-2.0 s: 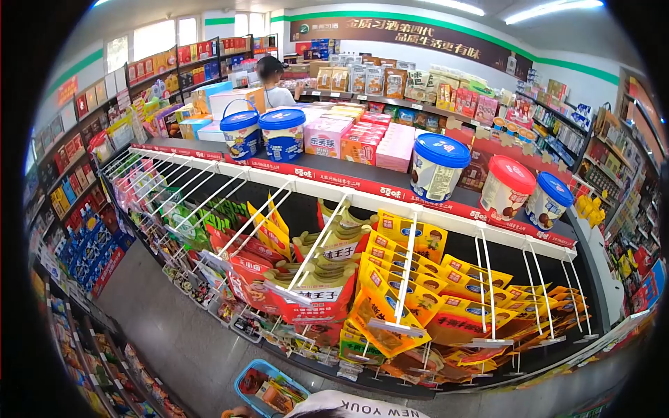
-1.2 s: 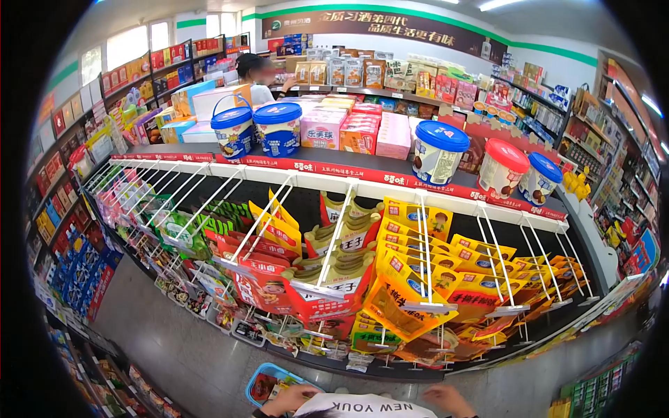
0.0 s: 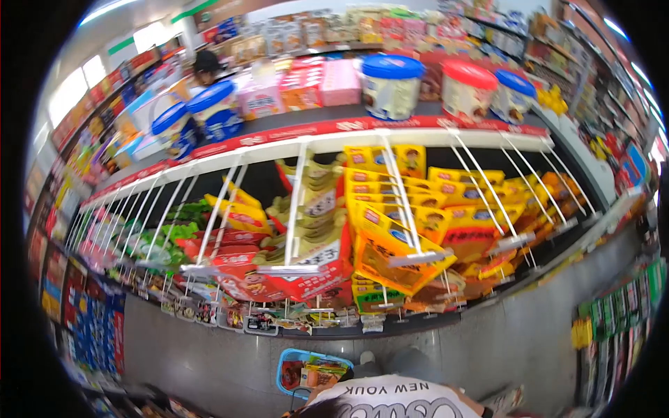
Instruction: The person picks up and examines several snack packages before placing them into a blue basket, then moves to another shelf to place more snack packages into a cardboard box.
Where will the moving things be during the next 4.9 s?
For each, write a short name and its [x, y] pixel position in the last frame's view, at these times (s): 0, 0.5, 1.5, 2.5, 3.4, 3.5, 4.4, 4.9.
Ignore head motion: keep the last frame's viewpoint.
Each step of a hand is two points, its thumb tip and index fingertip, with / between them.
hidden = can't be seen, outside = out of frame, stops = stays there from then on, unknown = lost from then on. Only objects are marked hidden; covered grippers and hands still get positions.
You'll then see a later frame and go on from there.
left hand: [334, 368]/[336, 366] [368, 361]/[369, 361] [436, 359]/[434, 361] [550, 309]/[544, 313] [570, 269]/[565, 272] [571, 263]/[568, 266] [552, 229]/[552, 233] [527, 178]/[526, 181]
right hand: [433, 387]/[428, 375] [456, 406]/[455, 400] [563, 394]/[560, 391] [578, 391]/[575, 392] [615, 245]/[613, 246] [615, 238]/[613, 239] [561, 156]/[559, 156] [550, 144]/[548, 146]

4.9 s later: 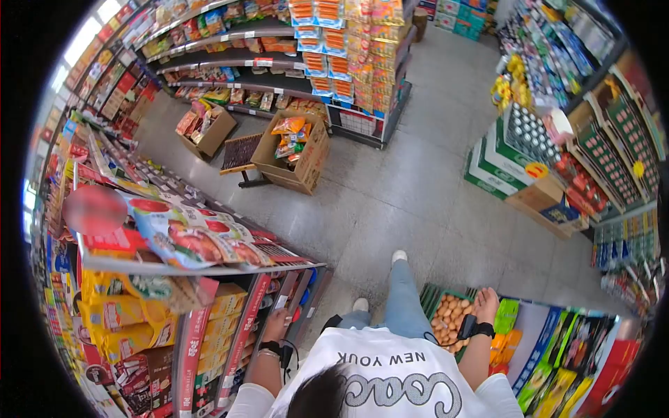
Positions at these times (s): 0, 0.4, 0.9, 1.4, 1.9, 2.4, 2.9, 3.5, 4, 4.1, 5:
left hand: [285, 311]/[288, 311] [317, 249]/[318, 248] [278, 188]/[279, 189] [232, 148]/[234, 151] [205, 116]/[207, 118] [181, 114]/[183, 114] [173, 108]/[175, 110] [171, 104]/[174, 105] [162, 107]/[164, 109] [162, 106]/[165, 108] [161, 96]/[163, 99]
right hand: [490, 288]/[489, 286] [457, 165]/[455, 165] [344, 94]/[343, 96] [308, 68]/[307, 71] [311, 64]/[313, 67] [274, 63]/[279, 67] [293, 70]/[297, 74] [291, 87]/[298, 93] [235, 76]/[240, 79] [232, 77]/[238, 81] [256, 63]/[259, 65]

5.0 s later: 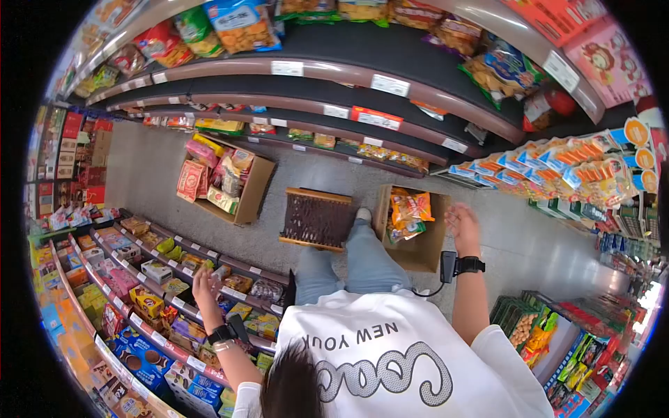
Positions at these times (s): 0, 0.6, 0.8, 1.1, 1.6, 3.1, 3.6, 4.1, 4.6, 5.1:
left hand: [202, 273]/[205, 267] [268, 182]/[270, 179] [267, 171]/[271, 169] [235, 145]/[241, 145] [180, 141]/[185, 141] [170, 179]/[174, 178] [191, 165]/[195, 166] [281, 183]/[282, 185] [314, 199]/[315, 196] [323, 190]/[323, 188]
right hand: [459, 208]/[456, 204] [488, 230]/[484, 226] [481, 236]/[477, 232] [472, 234]/[471, 230] [380, 186]/[385, 184] [343, 202]/[346, 199] [390, 250]/[391, 246] [400, 222]/[397, 218] [312, 171]/[313, 179] [312, 162]/[314, 164]

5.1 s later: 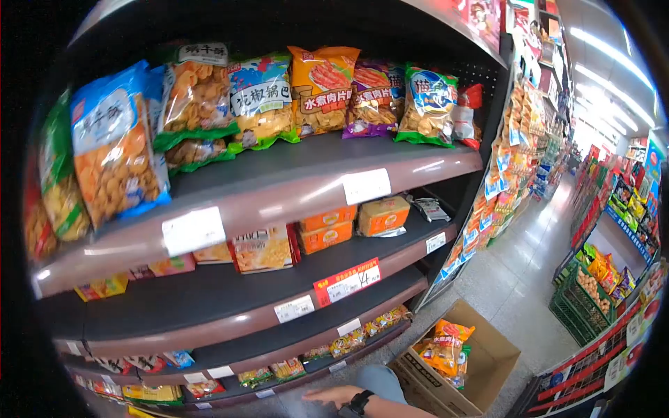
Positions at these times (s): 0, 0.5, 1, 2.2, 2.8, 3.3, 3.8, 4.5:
orange snack bag with red meat picture: [448, 344] [448, 344] [448, 344] [450, 341] [429, 359] [415, 347] [408, 343] [418, 362]
open cardboard box with a few snack bags: [456, 361] [456, 361] [456, 361] [456, 361] [456, 361] [458, 363] [453, 389] [461, 385]
left hand: [339, 417]/[335, 415] outside [435, 401]/[435, 394] [426, 361]/[427, 357] [439, 371]/[433, 356] [427, 357]/[419, 345] [419, 352]/[413, 343] [426, 369]/[416, 358]
right hand: [307, 396]/[307, 397] [463, 392]/[458, 385] [499, 395]/[496, 391] [451, 352]/[454, 346] [456, 384]/[459, 364] [450, 402]/[444, 397] outside [443, 368]/[442, 341]

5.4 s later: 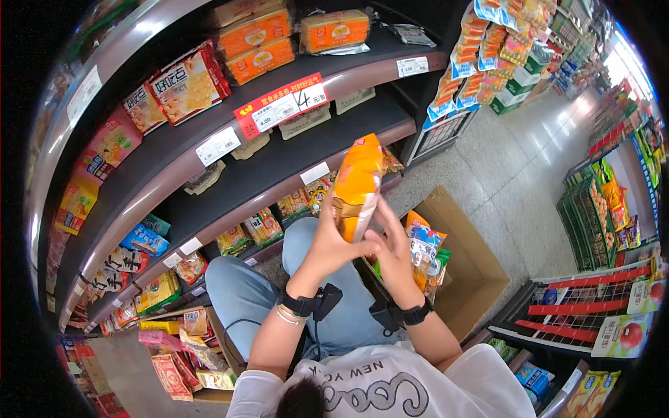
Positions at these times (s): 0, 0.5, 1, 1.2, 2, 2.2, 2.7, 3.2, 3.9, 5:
orange snack bag with red meat picture: [358, 188] [336, 206] [344, 185] [317, 186] hidden hidden outside outside outside hidden
left hand: [377, 236]/[346, 186] [326, 222]/[329, 203] [313, 222]/[313, 195] [291, 227]/[273, 182] unknown
right hand: [368, 234]/[380, 198] [370, 228]/[374, 197] [325, 252]/[359, 185] [321, 255]/[336, 193] unknown

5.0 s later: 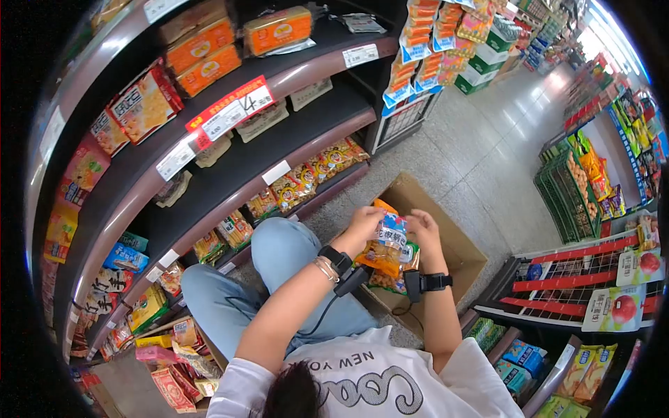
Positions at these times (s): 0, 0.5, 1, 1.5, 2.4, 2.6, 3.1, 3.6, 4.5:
orange rice cracker bag with blue picture and white label: [387, 240] [387, 233] [407, 219] [313, 197] [277, 212] [283, 218] [278, 180] [264, 200] [253, 218]
left hand: [385, 213]/[384, 210] [388, 229]/[383, 226] [393, 230]/[387, 215] [318, 207]/[296, 185] [272, 210]/[270, 197] [275, 214]/[275, 199] [308, 229]/[270, 184] [270, 214]/[265, 195] [250, 229]/[239, 191]
right hand: [409, 217]/[411, 211] [400, 233]/[402, 234] [415, 237]/[425, 221] [340, 225]/[357, 186] [303, 249]/[307, 212] [304, 249]/[308, 212] [295, 236]/[309, 192] [300, 220]/[306, 192] [285, 267]/[286, 204]

